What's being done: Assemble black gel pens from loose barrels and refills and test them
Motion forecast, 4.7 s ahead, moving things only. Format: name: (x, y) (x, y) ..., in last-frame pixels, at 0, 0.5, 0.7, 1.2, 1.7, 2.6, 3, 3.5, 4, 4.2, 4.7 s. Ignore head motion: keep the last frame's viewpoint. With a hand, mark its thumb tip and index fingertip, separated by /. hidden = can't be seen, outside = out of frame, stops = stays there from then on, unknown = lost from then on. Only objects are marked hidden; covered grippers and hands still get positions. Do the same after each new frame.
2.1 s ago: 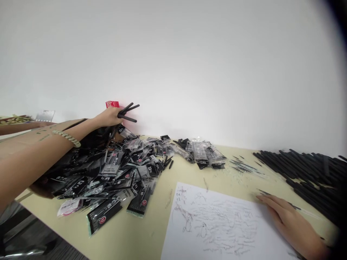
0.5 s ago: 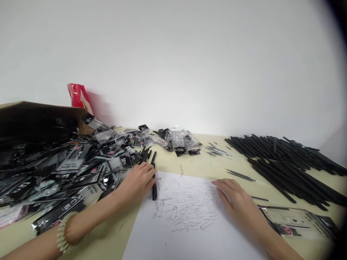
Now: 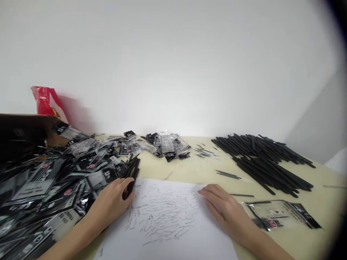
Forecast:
black pen barrel: hidden hidden (140, 174) (181, 195) (185, 214) (195, 198) (188, 207) (185, 216) (211, 197) (210, 203) (206, 206)
scribbled white paper sheet: (165, 217) (177, 226) (184, 228) stops
left hand: (133, 192)/(135, 183) (127, 187)/(130, 181) (128, 182)/(130, 174) (159, 197)/(167, 190) (163, 219)/(169, 218) (152, 196)/(155, 187) (159, 210)/(164, 200) (162, 217)/(168, 211) (157, 212)/(165, 205) (158, 212)/(166, 208) (158, 214)/(166, 208)
right hand: (207, 202)/(197, 195) (211, 245)/(194, 201) (220, 242)/(201, 200) (182, 207)/(179, 186) (181, 218)/(185, 217) (195, 202)/(189, 198) (193, 212)/(185, 208) (188, 217)/(182, 215) (205, 200)/(204, 206) (202, 209)/(203, 214) (199, 213)/(200, 217)

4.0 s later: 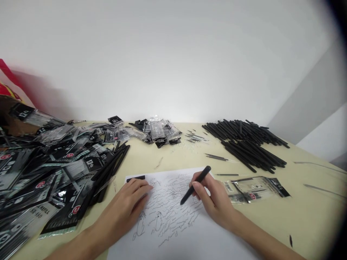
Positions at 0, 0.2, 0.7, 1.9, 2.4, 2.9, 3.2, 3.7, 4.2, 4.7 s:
black pen barrel: (201, 178) (199, 184) (195, 187) (183, 200) (179, 200) (176, 204) (175, 211) (172, 206) (171, 214) (174, 206)
left hand: (146, 197)/(154, 189) (147, 197)/(155, 192) (147, 198)/(156, 192) (149, 207)/(157, 194) (147, 202)/(154, 197) (148, 205)/(156, 204) (149, 208)/(148, 223) (145, 205)/(153, 200) (147, 210)/(156, 214) (148, 205)/(153, 210)
right hand: (194, 182)/(193, 187) (191, 190)/(192, 195) (188, 194)/(189, 198) (183, 206)/(176, 208) (179, 198)/(177, 211) (183, 210)/(176, 206) (180, 217)/(174, 214) (174, 209)/(165, 211) (172, 220)/(177, 228) (172, 212)/(172, 208)

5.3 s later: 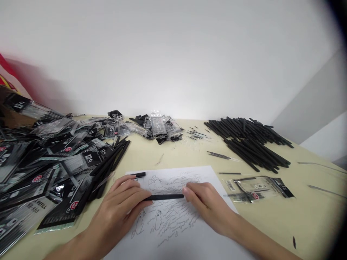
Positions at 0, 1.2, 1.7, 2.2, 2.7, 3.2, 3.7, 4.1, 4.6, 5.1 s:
black pen barrel: (173, 196) (173, 191) (173, 189) (174, 185) (174, 188) (174, 188) (174, 191) (177, 188) (188, 177) (200, 176)
left hand: (147, 198)/(152, 197) (146, 194)/(150, 192) (146, 195)/(152, 193) (145, 194)/(151, 191) (145, 194)/(151, 191) (147, 195)/(152, 192) (146, 197)/(152, 194) (146, 196)/(151, 192) stops
right hand: (182, 189)/(193, 205) (185, 182)/(185, 195) (182, 187)/(181, 177) (183, 185)/(182, 179) (180, 190)/(178, 185) (182, 185)/(183, 197) (181, 185)/(183, 198) (180, 188)/(183, 187) (192, 172)/(191, 177) (207, 161)/(206, 175)

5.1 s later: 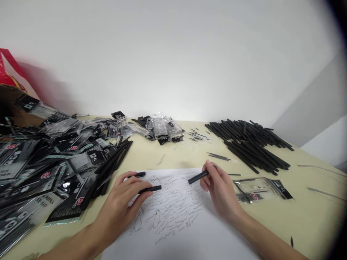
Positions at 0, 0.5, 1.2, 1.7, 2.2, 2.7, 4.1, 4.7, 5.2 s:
black pen barrel: (201, 176) (200, 189) (208, 179) (219, 142) (218, 141) (227, 163) (165, 193) (169, 181) (170, 190)
black pen tip section: (150, 189) (149, 187) (149, 186) (150, 189) (151, 191) (151, 193) (134, 192) (112, 171) (106, 171)
thin black ink refill: (232, 175) (232, 175) (232, 175) (232, 175) (232, 175) (232, 175) (149, 213) (127, 167) (122, 163)
left hand: (148, 192)/(152, 188) (147, 191)/(151, 186) (147, 189)/(151, 184) (148, 193)/(152, 189) (148, 193)/(152, 190) (150, 196)/(153, 191) (155, 194)/(154, 193) (129, 164)/(127, 176) (123, 160)/(123, 172)
right hand: (207, 162)/(206, 175) (198, 165)/(197, 182) (207, 159)/(212, 175) (220, 134)/(217, 136) (219, 135)/(218, 135) (231, 162)/(229, 164) (153, 206)/(164, 209) (168, 185)/(162, 189) (166, 193)/(161, 197)

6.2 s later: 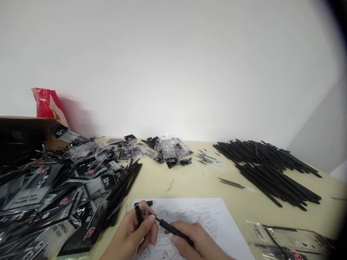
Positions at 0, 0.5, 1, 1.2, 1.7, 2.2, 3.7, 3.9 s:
black pen barrel: (176, 232) (187, 214) (190, 216) (191, 216) (191, 215) (190, 217) (181, 228) (180, 230)
black pen tip section: (139, 215) (147, 206) (145, 209) (145, 209) (145, 208) (145, 209) (157, 226) (157, 227)
thin black ink refill: (152, 216) (166, 198) (167, 210) (168, 210) (168, 207) (167, 209) hidden hidden
left hand: (156, 214)/(154, 220) (152, 204)/(155, 210) (149, 210)/(153, 205) (149, 210)/(152, 208) (150, 210)/(151, 206) (150, 211)/(152, 206) (159, 229)/(163, 224) (159, 228)/(162, 224)
right hand: (172, 240)/(166, 242) (184, 216)/(175, 210) (187, 216)/(180, 218) (187, 215)/(181, 219) (188, 215)/(183, 220) (188, 216)/(182, 220) (185, 233)/(178, 233) (183, 234)/(178, 234)

